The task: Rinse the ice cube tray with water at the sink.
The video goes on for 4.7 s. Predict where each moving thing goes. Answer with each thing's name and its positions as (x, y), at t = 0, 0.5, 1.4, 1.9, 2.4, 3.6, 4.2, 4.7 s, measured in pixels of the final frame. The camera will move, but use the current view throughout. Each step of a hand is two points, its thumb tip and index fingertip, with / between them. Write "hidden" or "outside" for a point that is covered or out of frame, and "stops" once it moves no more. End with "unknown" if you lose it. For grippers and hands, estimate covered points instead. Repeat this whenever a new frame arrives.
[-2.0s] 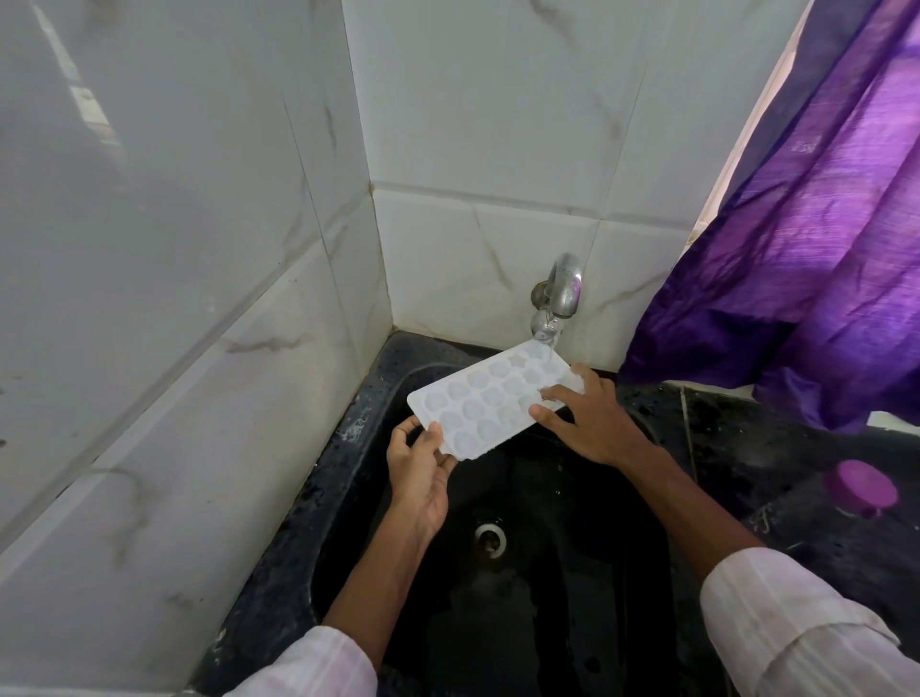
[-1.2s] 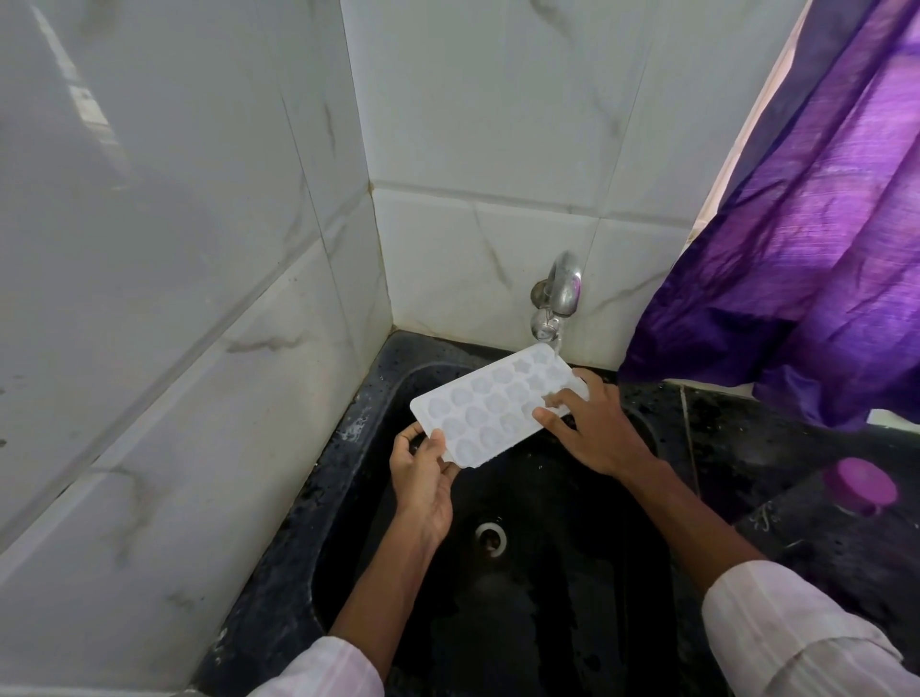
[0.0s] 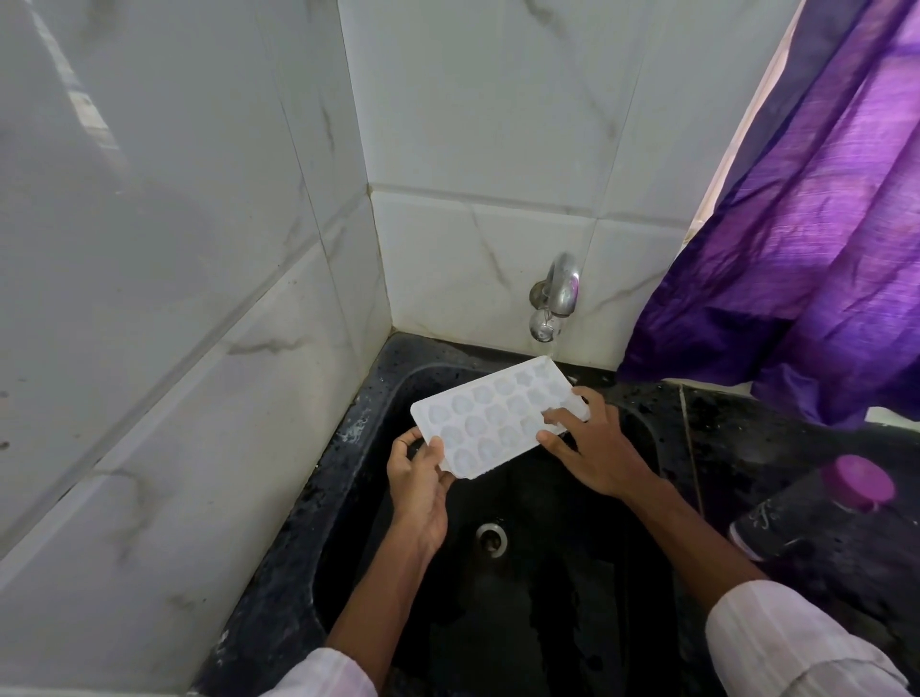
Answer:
white ice cube tray: (500, 417) (489, 462) (528, 428) (542, 421) (544, 420) (537, 420) (541, 412) (524, 399)
left hand: (439, 440)/(430, 428) (446, 482)/(449, 480) (474, 441)/(470, 433) (479, 435)/(477, 427) (481, 435)/(477, 426) (477, 434)/(473, 425) (480, 429)/(473, 417) (467, 419)/(461, 409)
right hand: (541, 436)/(543, 419) (547, 481)/(566, 472) (567, 420)/(575, 398) (555, 411)/(551, 390) (543, 408)/(546, 388) stops

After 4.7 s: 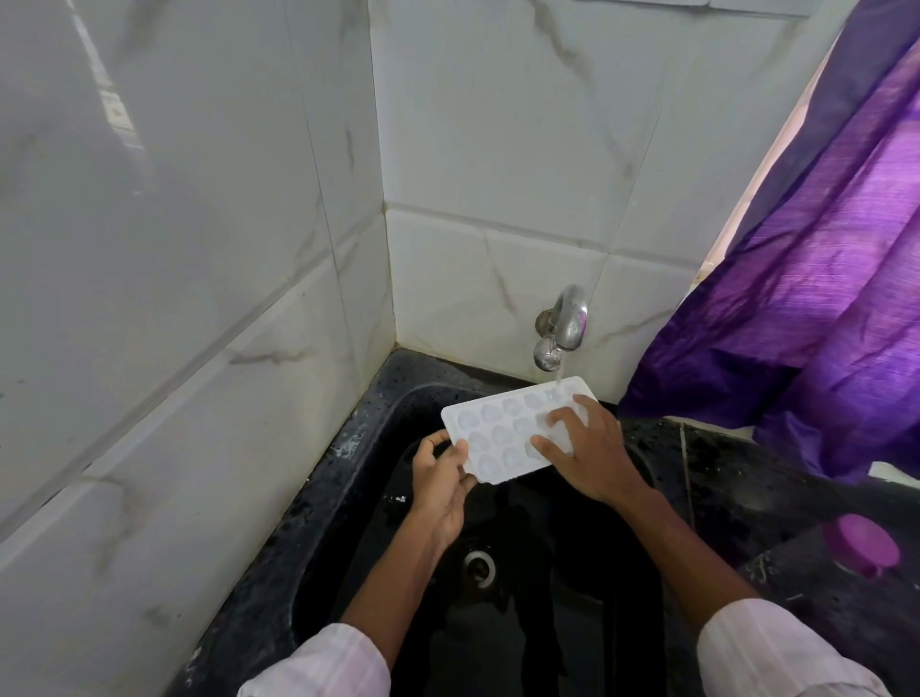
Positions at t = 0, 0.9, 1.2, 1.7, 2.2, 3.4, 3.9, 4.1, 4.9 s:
white ice cube tray: (523, 428) (520, 432) (522, 435) (522, 437) (521, 433) (514, 411) (515, 414) (512, 415) (516, 422)
left hand: (465, 444)/(459, 434) (461, 447)/(457, 436) (462, 451)/(457, 439) (462, 452)/(457, 440) (462, 450)/(457, 437) (457, 425)/(451, 415) (457, 429)/(452, 418) stops
right hand: (537, 437)/(546, 419) (529, 441)/(532, 422) (527, 444)/(534, 425) (526, 448)/(536, 426) (526, 445)/(534, 424) (528, 446)/(535, 422) (520, 461)/(534, 421) (522, 465)/(536, 426) (529, 469)/(539, 435)

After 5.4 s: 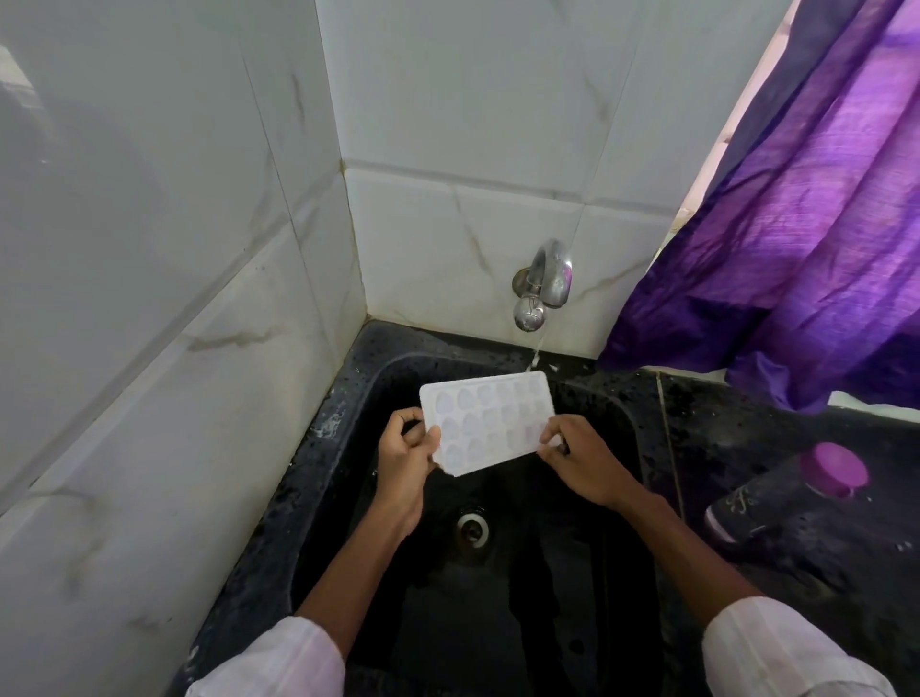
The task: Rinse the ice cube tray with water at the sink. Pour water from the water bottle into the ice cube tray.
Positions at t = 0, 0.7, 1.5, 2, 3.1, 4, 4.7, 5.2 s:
white ice cube tray: (490, 423) (492, 467) (520, 475) (515, 479) (561, 593) (817, 667) (814, 660) (821, 668)
left hand: (434, 433)/(430, 421) (447, 493)/(470, 494) (439, 466)/(437, 458) (436, 475)/(436, 468) (461, 582)/(464, 570) (685, 622)/(678, 595) (689, 626)/(687, 600) (729, 565)/(726, 539)
right hand: (538, 452)/(541, 447) (558, 440)/(560, 447) (531, 302)/(527, 327) (533, 309)/(524, 310) (670, 602)/(657, 586) outside outside/(913, 684) (917, 628)/(911, 603)

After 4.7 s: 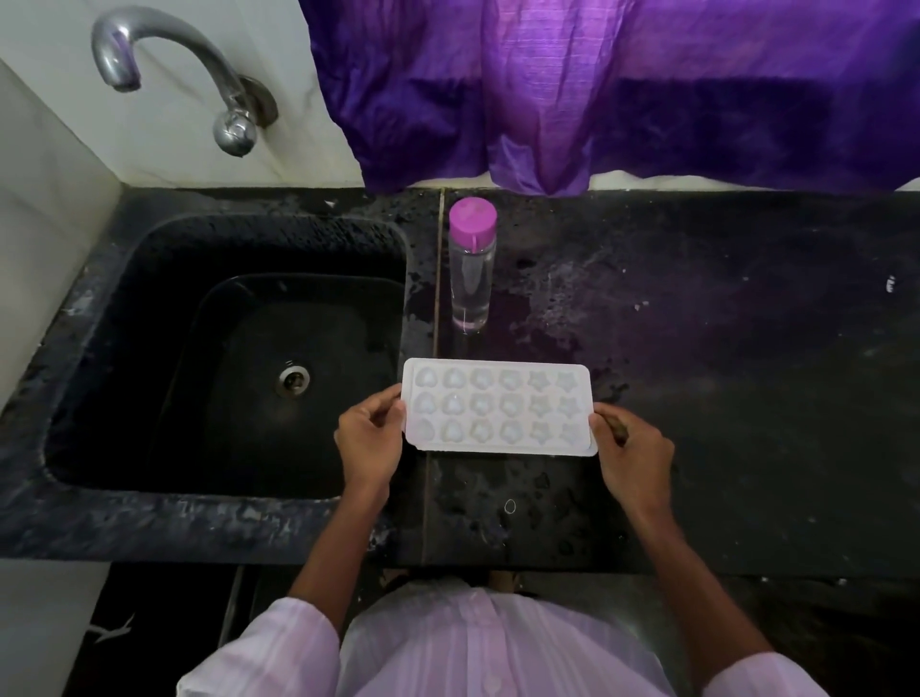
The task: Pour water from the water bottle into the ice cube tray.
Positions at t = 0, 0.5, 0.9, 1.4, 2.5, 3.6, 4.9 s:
purple bottle cap: (473, 221) (473, 221) (473, 221) (471, 223) (470, 216) (471, 224) (466, 178)
left hand: (398, 403)/(401, 384) (397, 338)/(400, 318) (478, 229)/(464, 186) (490, 253)/(476, 191) (506, 240)/(480, 194) (471, 249)/(489, 199) (510, 187)/(449, 177)
right hand: (595, 420)/(593, 409) (563, 357)/(567, 339) (460, 271)/(485, 214) (456, 268)/(466, 227) (453, 272)/(467, 232) stops

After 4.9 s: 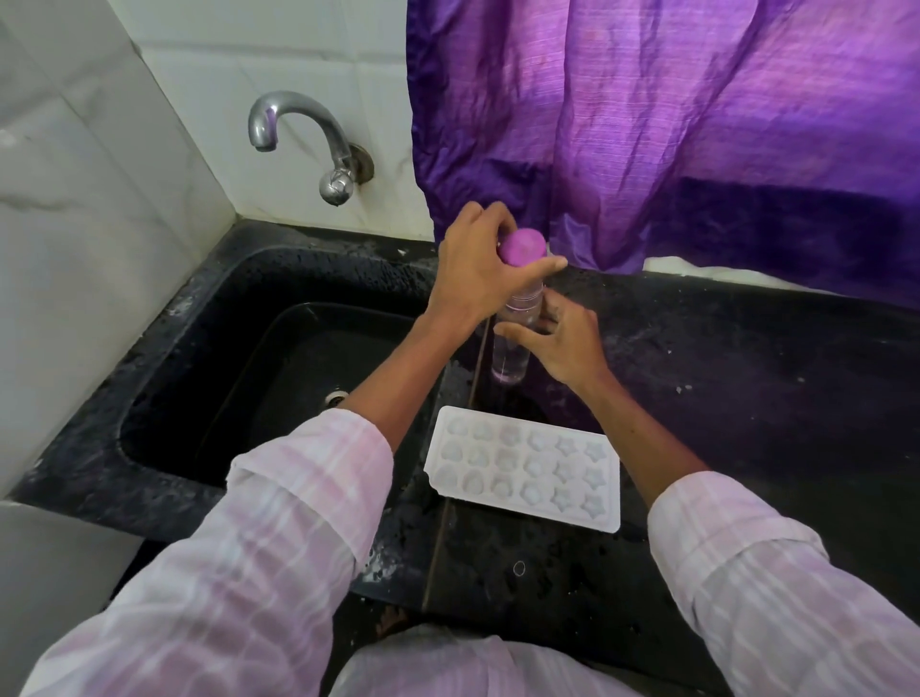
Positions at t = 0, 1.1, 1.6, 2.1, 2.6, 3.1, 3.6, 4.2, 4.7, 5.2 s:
white ice cube tray: (523, 467) (523, 467) (520, 463) (519, 461) (521, 441) (523, 448) (525, 458) stops
clear water bottle: (515, 331) (545, 338) (536, 393) (510, 485) (491, 512) (494, 522) (498, 528) (492, 524) (491, 512) (495, 508)
purple bottle cap: (523, 249) (480, 360) stops
left hand: (561, 262)/(508, 246) (496, 378)/(477, 352) (441, 401)/(438, 409) (446, 440)/(441, 441) (440, 441)/(437, 440) (445, 444)/(443, 443) (447, 450)/(444, 453) (430, 440)/(432, 442) (429, 437)/(432, 426) (424, 437)/(434, 429)
right hand: (495, 329)/(513, 299) (525, 351)/(554, 308) (512, 415)/(541, 355) (481, 505)/(502, 432) (460, 517)/(485, 459) (463, 524)/(484, 461) (465, 526)/(487, 466) (461, 518)/(480, 466) (457, 507)/(481, 446) (461, 498)/(486, 445)

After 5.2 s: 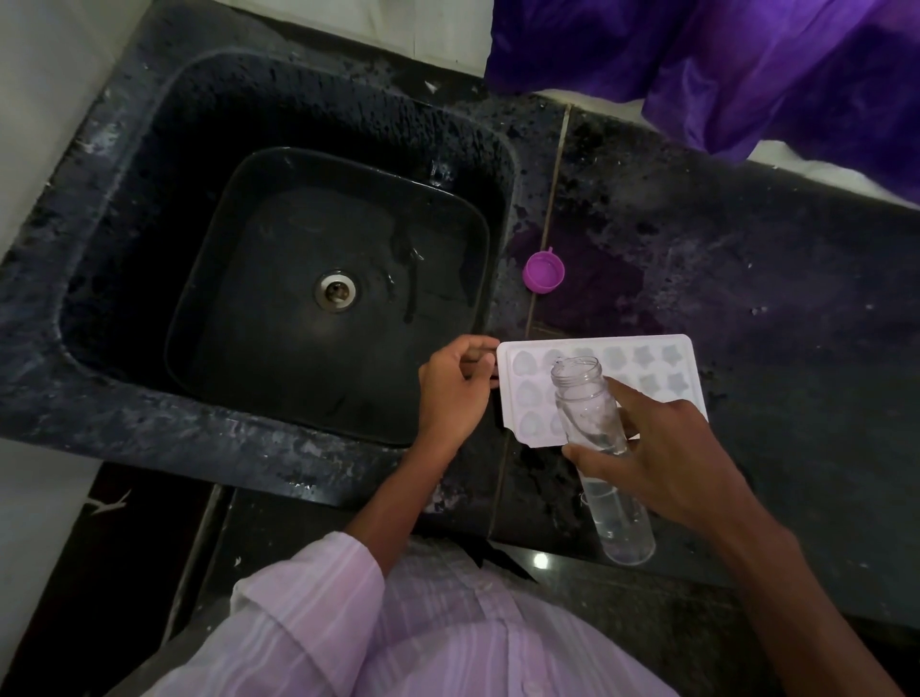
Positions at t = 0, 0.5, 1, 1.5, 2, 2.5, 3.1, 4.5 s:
clear water bottle: (604, 460) (621, 461) (621, 464) (639, 462) (646, 468) (661, 467) (671, 470) (695, 472)
left hand: (483, 357)/(495, 348) (483, 358)/(496, 349) (485, 360)/(497, 349) (485, 362)/(497, 350) (487, 365)/(499, 352) (489, 368)/(500, 352) (492, 377)/(501, 349) (492, 379)/(503, 350)
right hand: (567, 449)/(582, 381) (583, 448)/(599, 384) (584, 446)/(601, 388) (602, 443)/(625, 379) (606, 441)/(635, 387) (626, 438)/(653, 382) (635, 437)/(659, 391) (663, 432)/(680, 403)

